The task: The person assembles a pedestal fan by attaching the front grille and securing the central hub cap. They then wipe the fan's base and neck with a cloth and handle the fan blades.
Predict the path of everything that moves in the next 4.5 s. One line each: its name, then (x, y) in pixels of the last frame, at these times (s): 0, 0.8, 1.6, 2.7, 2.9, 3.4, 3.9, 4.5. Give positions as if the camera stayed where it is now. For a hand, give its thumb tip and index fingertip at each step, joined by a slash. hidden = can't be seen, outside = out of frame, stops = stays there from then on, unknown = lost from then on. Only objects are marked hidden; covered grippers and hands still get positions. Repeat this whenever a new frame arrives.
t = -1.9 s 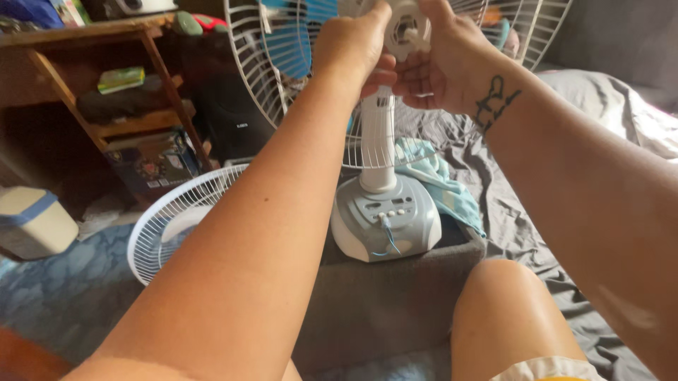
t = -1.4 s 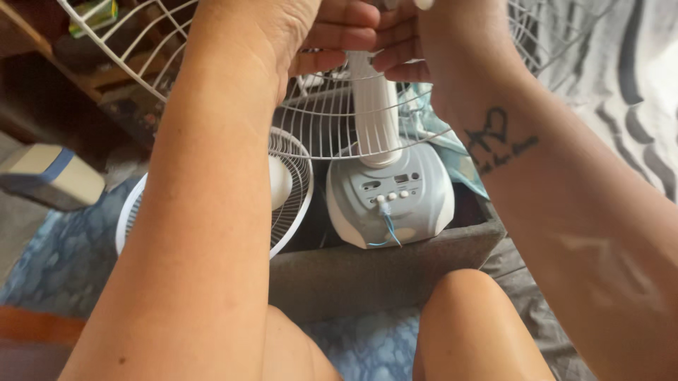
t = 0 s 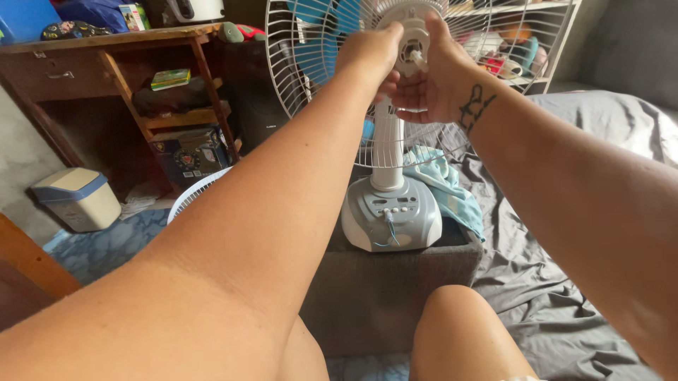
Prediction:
white plastic grille locking ring: (413, 47) (431, 17) (437, 22) (418, 39) (411, 48) stops
left hand: (397, 27)/(394, 58) (429, 10)/(402, 28) (430, 10)/(405, 28) (414, 113)/(386, 76) (419, 113)/(379, 52) (389, 186)/(388, 127) (395, 192)/(386, 133) (396, 201)/(384, 148)
right hand: (435, 17)/(395, 79) (439, 14)/(401, 57) (445, 11)/(403, 60) (430, 41)/(425, 55) (430, 40)/(424, 52) (427, 40)/(419, 46) (407, 50)/(408, 68) (450, 179)/(446, 183)

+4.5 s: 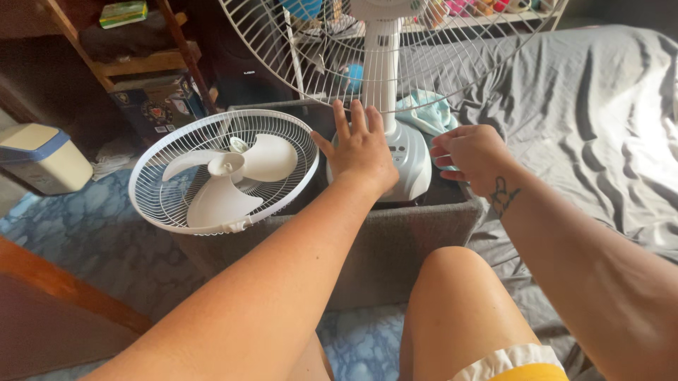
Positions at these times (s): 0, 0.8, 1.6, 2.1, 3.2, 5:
light blue patterned cloth: (428, 114) (422, 105) (406, 167) (413, 170) (411, 150) (427, 113)
left hand: (380, 166)/(367, 105) (376, 162)/(366, 111) (360, 90)/(376, 97) (370, 108)/(377, 109) (372, 109)/(374, 110) (363, 15)/outside
right hand: (439, 141)/(435, 146) (428, 128)/(437, 127) (417, 70)/(417, 73) (384, 112)/(371, 93) (419, 70)/(414, 34) outside

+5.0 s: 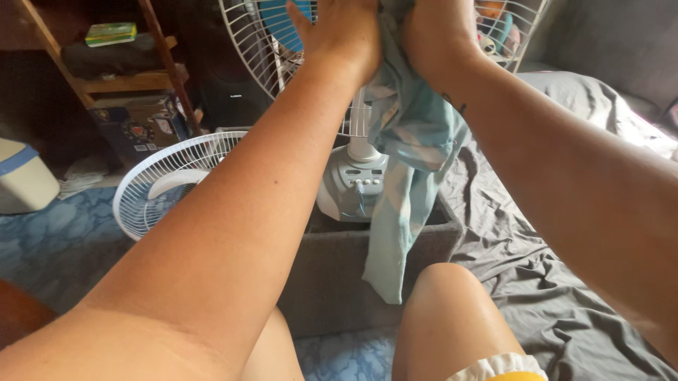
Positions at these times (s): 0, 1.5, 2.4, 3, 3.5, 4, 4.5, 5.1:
light blue patterned cloth: (408, 138) (420, 149) (421, 167) (427, 154) (420, 147) (426, 153) (408, 156) (403, 162)
left hand: (348, 51)/outside (377, 64)/outside (382, 66)/outside (383, 57)/outside (385, 60)/outside (385, 61)/outside (384, 65)/outside (391, 60)/outside
right hand: (416, 23)/(420, 20) (413, 8)/outside outside outside (418, 3)/outside outside (426, 20)/outside (417, 24)/outside

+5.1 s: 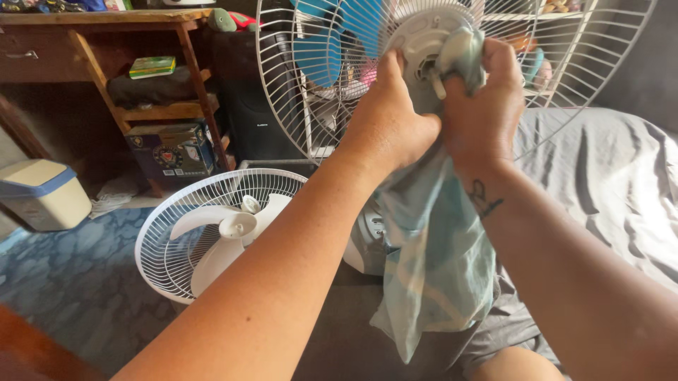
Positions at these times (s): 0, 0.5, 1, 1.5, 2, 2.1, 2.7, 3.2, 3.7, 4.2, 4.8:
light blue patterned cloth: (436, 217) (444, 200) (427, 235) (391, 235) (364, 227) (364, 231) (480, 185) (460, 195) (437, 220) (442, 221) (458, 219)
left hand: (432, 115)/(391, 41) (437, 92)/(403, 52) (437, 80)/(401, 51) (407, 60)/(358, 20) (419, 85)/(398, 46) (424, 93)/(395, 52) (436, 100)/(415, 87) (441, 108)/(423, 93) (445, 109)/(425, 94) (446, 108)/(429, 115) (446, 107)/(433, 104)
right hand: (460, 79)/(481, 48) (477, 65)/(492, 49) (423, 122)/(424, 114) (405, 96)/(403, 91) (392, 76)/(373, 68) (404, 89)/(381, 89) (455, 21)/(474, 25) (478, 33)/(500, 42) (460, 84)/(461, 78) (459, 84)/(460, 73) (466, 83)/(465, 65)

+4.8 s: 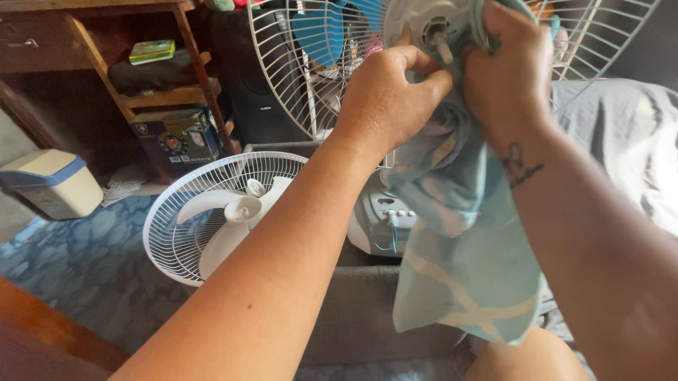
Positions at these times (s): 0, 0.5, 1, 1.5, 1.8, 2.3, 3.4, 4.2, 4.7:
light blue patterned cloth: (461, 196) (422, 219) (415, 216) (417, 244) (428, 224) (406, 261) (409, 256) (418, 266) (436, 256)
left hand: (446, 77)/(433, 74) (429, 82)/(422, 74) (423, 101)/(416, 81) (397, 117)/(360, 77) (386, 134)/(349, 99) (392, 162)/(354, 125) (388, 139)/(396, 143) (417, 146)/(422, 143) (426, 204)/(414, 165)
right hand: (469, 50)/(467, 30) (405, 113)/(409, 94) (423, 107)/(446, 71) (405, 167)/(392, 147) (444, 132)/(453, 122) (360, 180)/(362, 172) (406, 197)/(408, 186) (417, 208)/(415, 195) (460, 193)/(460, 199)

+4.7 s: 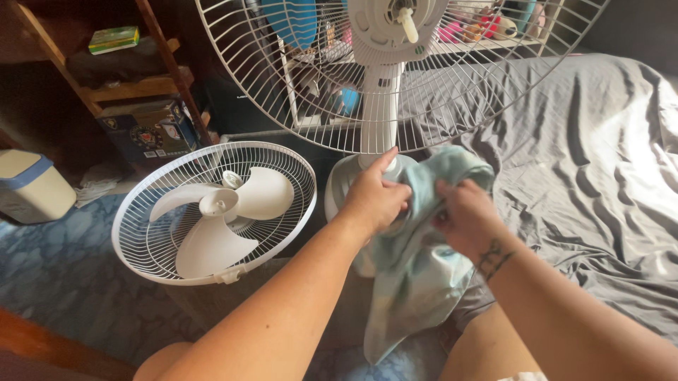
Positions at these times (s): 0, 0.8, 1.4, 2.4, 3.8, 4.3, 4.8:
light blue patterned cloth: (418, 243) (392, 250) (451, 159) (434, 238) (452, 215) (417, 217) (417, 217)
left hand: (407, 192)/(394, 153) (372, 170)/(355, 168) (396, 142)/(365, 131) (364, 188)/(366, 186) (348, 213)/(349, 198) (295, 225)/(265, 184) (281, 227)/(246, 215)
right hand: (441, 180)/(441, 185) (430, 199)/(439, 196) (470, 26)/(481, 11) (443, 127)/(437, 106) (475, 143)/(491, 134) (366, 191)/(381, 154) (272, 213)/(283, 167)

